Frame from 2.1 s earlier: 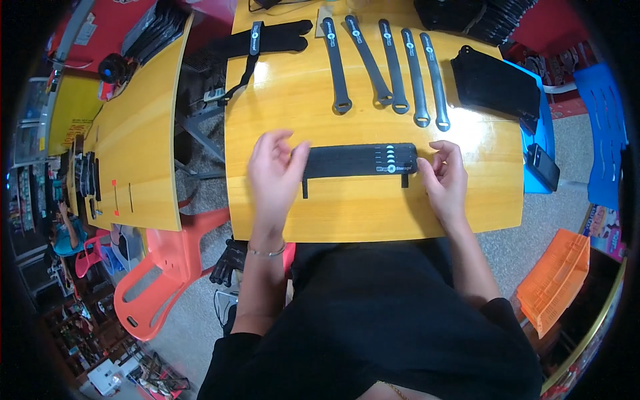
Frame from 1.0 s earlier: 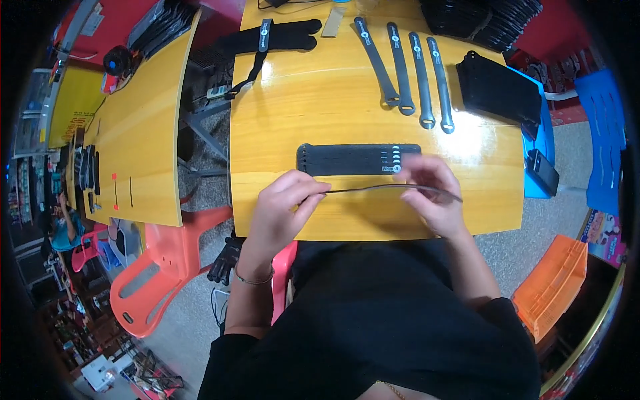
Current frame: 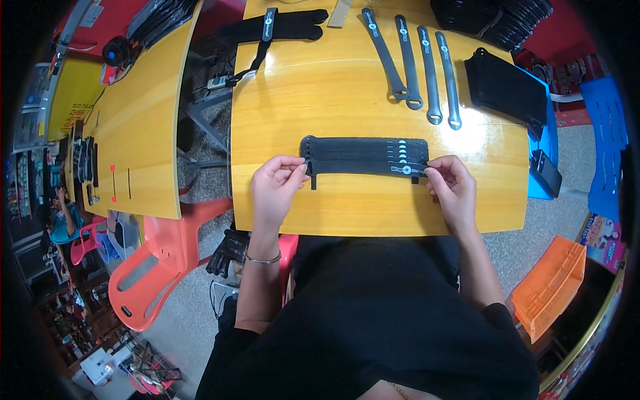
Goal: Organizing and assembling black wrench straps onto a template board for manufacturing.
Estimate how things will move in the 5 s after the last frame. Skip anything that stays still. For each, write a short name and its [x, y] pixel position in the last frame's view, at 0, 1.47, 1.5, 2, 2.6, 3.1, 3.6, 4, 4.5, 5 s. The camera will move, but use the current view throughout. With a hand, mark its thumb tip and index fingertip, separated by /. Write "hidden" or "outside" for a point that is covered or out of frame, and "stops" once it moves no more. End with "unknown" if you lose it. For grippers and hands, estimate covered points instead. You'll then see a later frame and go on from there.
black strap with white logo: [386, 55] [386, 55] [386, 55] [386, 55] [374, 57] [409, 150] [368, 182] [364, 173] [366, 173] [364, 184]
left hand: [305, 165]/[305, 160] [305, 164]/[303, 162] [305, 164]/[303, 162] [305, 165]/[303, 162] [319, 146]/[309, 128] [350, 171]/[346, 163] [312, 181]/[309, 174] [302, 170]/[303, 164] [318, 178]/[311, 169] [322, 180]/[320, 177]
right hand: [430, 167]/[433, 164] [425, 166]/[437, 159] [425, 166]/[438, 159] [427, 161]/[442, 149] [385, 70]/[395, 55] [393, 155]/[393, 146] [434, 180]/[432, 175] [435, 171]/[432, 168] [431, 181]/[429, 178] [384, 173]/[386, 169]

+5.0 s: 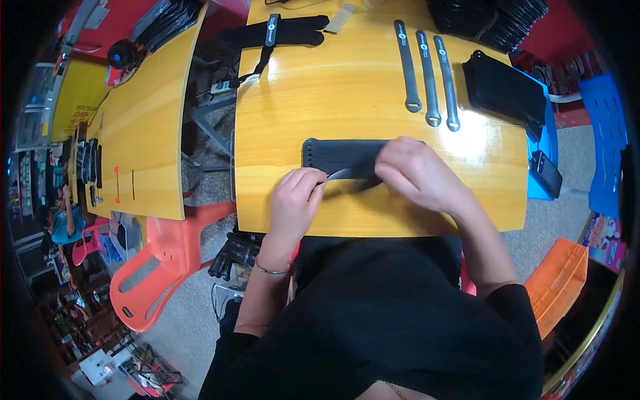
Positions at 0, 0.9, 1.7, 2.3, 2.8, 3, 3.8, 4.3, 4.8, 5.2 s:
black strap with white logo: [365, 184] [390, 225] [358, 216] [367, 191] [365, 177] stops
left hand: [323, 181]/[322, 178] [352, 269]/[359, 261] [311, 215]/[309, 207] [312, 190]/[315, 181] [306, 174]/[306, 169] [306, 172]/[306, 167] stops
right hand: [384, 173]/[386, 169] [342, 158]/[334, 161] [393, 215]/[391, 207] [425, 187]/[420, 182] [429, 177]/[428, 168] [428, 176]/[431, 167] [426, 173]/[437, 170] stops

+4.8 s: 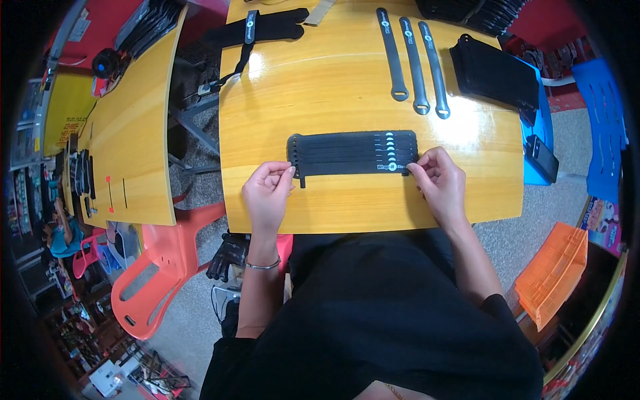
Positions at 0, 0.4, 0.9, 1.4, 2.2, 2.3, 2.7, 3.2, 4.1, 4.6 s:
black strap with white logo: [392, 54] [392, 54] [392, 54] [383, 81] [354, 180] [355, 178] [354, 174] stops
left hand: [294, 166]/[292, 163] [295, 166]/[292, 163] [285, 164]/[278, 155] [334, 168]/[314, 136] [296, 178]/[297, 175] [295, 175]/[294, 171] stops
right hand: [414, 163]/[425, 164] [414, 162]/[425, 162] [405, 64]/[414, 53] [362, 116]/[363, 110] [424, 176]/[421, 171] [423, 173]/[423, 169] [421, 170]/[426, 168] [417, 167]/[428, 166] stops

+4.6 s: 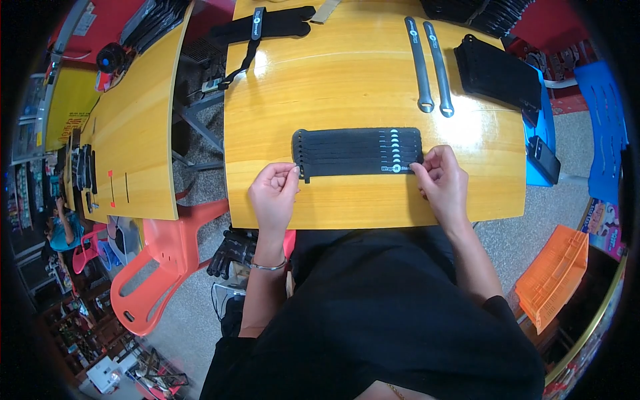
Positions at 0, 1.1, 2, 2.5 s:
black strap with white logo: [420, 64] [409, 101] [357, 178] [356, 174]
left hand: [298, 167]/[298, 166] [351, 169]/[333, 133] [298, 177]/[297, 172] [300, 170]/[299, 168]
right hand: [417, 163]/[431, 159] [376, 127]/[375, 123] [424, 173]/[428, 166] [423, 171]/[427, 165]

